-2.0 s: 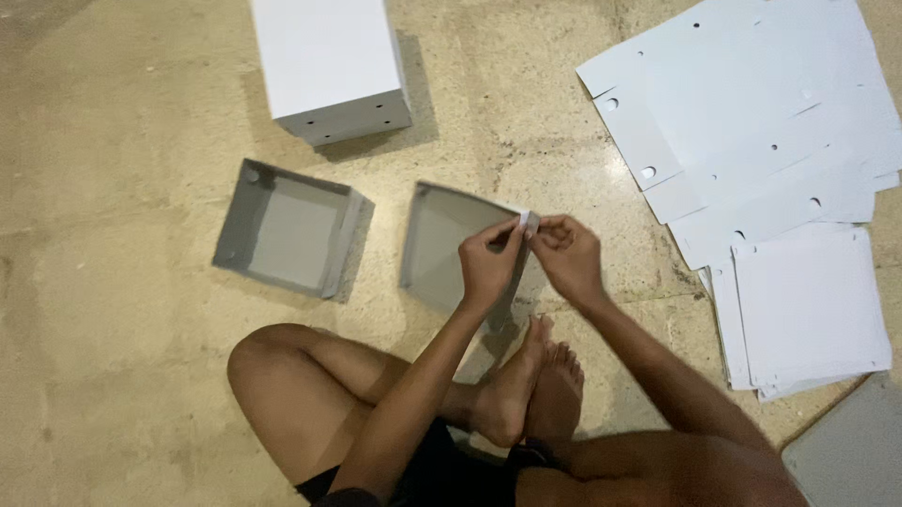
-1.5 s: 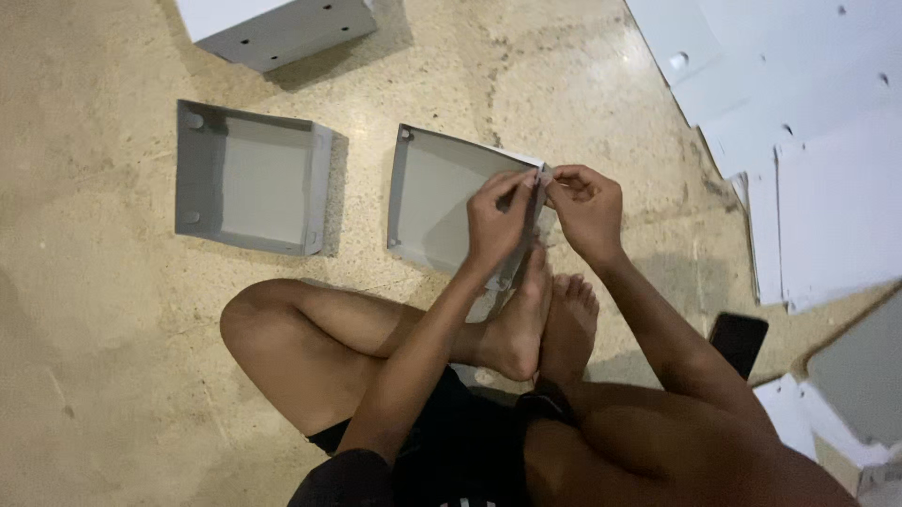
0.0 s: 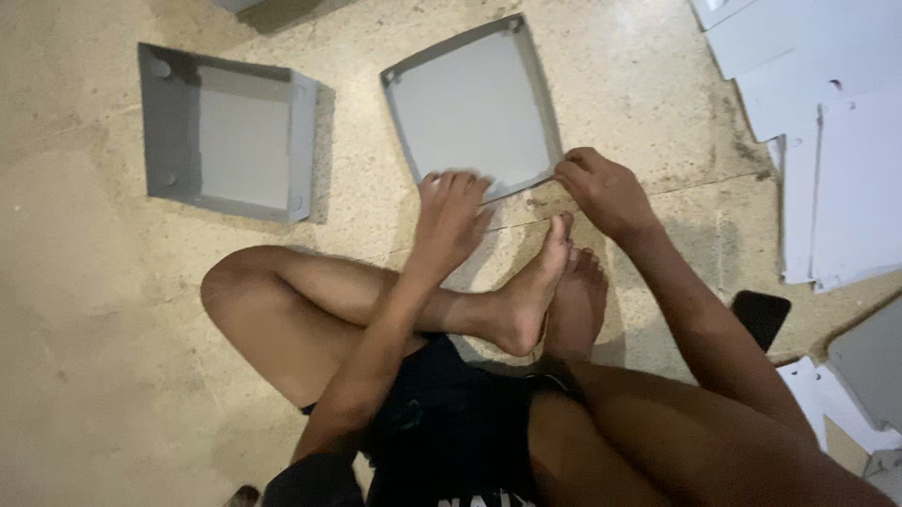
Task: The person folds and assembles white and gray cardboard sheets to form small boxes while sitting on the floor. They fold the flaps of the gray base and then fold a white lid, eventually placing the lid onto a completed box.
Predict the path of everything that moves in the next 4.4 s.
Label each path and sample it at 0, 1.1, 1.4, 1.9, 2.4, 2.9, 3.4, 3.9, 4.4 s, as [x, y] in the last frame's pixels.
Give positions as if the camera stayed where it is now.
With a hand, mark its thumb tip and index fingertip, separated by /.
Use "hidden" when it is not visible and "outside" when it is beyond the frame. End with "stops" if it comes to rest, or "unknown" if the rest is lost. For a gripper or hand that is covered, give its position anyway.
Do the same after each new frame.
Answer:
shallow white cardboard lid with gray inside: [472, 110] [474, 103] [474, 98] [445, 91] [458, 94] [461, 88] [435, 77] [447, 92] [490, 114]
left hand: [491, 207]/[488, 178] [435, 188]/[405, 158] [438, 182]/[417, 159] [450, 183]/[395, 143] [449, 187]/[392, 149] [436, 177]/[413, 152] [454, 189]/[385, 149] [430, 179]/[397, 148] [376, 165]/[330, 148]
right hand: [560, 177]/[559, 170] [541, 175]/[551, 129] [535, 169]/[540, 143] [539, 186]/[538, 158] [539, 143]/[551, 108] [532, 147]/[537, 135] [531, 164]/[554, 93] [516, 154]/[516, 124] [566, 154]/[578, 126]

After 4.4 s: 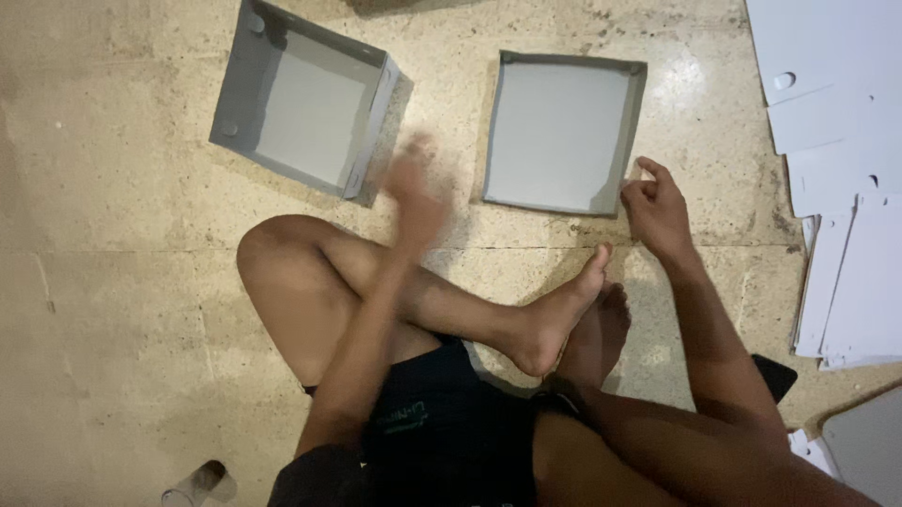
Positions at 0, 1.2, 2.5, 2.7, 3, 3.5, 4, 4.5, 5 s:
shallow white cardboard lid with gray inside: [564, 134] [678, 62] [638, 141] [625, 145] [585, 134] [569, 112] [556, 97] [544, 100] [583, 106]
deep white cardboard box base with gray inside: [304, 101] [603, 155] [636, 200] [660, 193] [626, 156] [622, 137] [626, 129] [610, 123] [614, 121]
left hand: [447, 157]/[405, 131] [552, 240]/[543, 173] [560, 269]/[548, 183] [559, 293]/[555, 216] [604, 238]/[584, 147] [557, 204]/[569, 164] [539, 202]/[526, 162] [531, 196]/[516, 158] [546, 207]/[535, 167]
right hand: [631, 185]/[645, 162] [753, 121]/[760, 80] [679, 217]/[740, 168] [699, 190]/[752, 140] [628, 225]/[675, 176] [623, 221]/[654, 190] [617, 209]/[648, 191] [598, 209]/[624, 199] [586, 215]/[610, 205]

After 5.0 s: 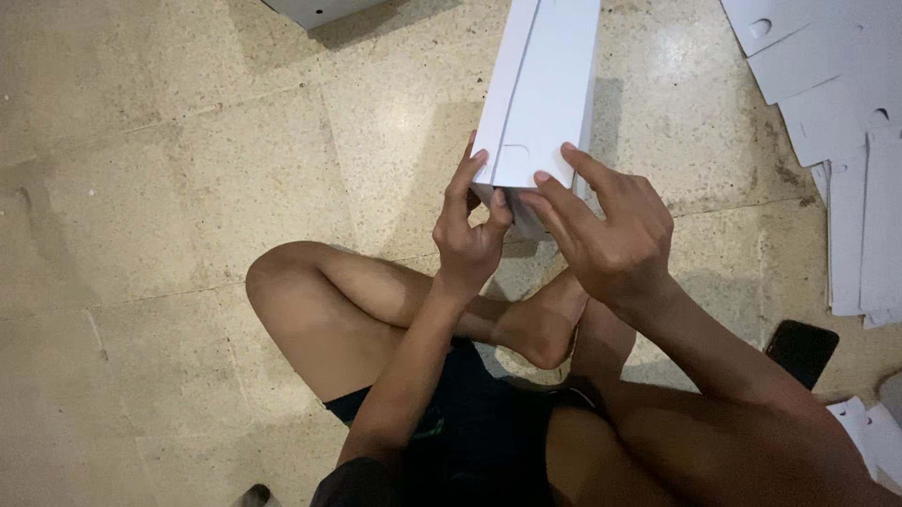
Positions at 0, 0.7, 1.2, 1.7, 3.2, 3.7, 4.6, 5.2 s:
shallow white cardboard lid with gray inside: [505, 92] [451, 123] [478, 193] [493, 233] [470, 130] [453, 184] [481, 133] outside
deep white cardboard box base with gray inside: [550, 101] [514, 123] [518, 196] [532, 236] [522, 134] [515, 173] [538, 140] outside
left hand: [497, 194]/[479, 158] [436, 221]/[436, 167] [466, 182]/[459, 140] [495, 173]/[484, 125] [459, 250]/[469, 209] [498, 263]/[450, 189] [533, 238]/[531, 176] [291, 57]/[226, 13]
right hand: [526, 195]/[543, 181] [539, 242]/[542, 190] [564, 202]/[557, 158] [533, 181]/[544, 143] [518, 253]/[513, 215] [564, 183]/[573, 128] [561, 210]/[608, 165] outside

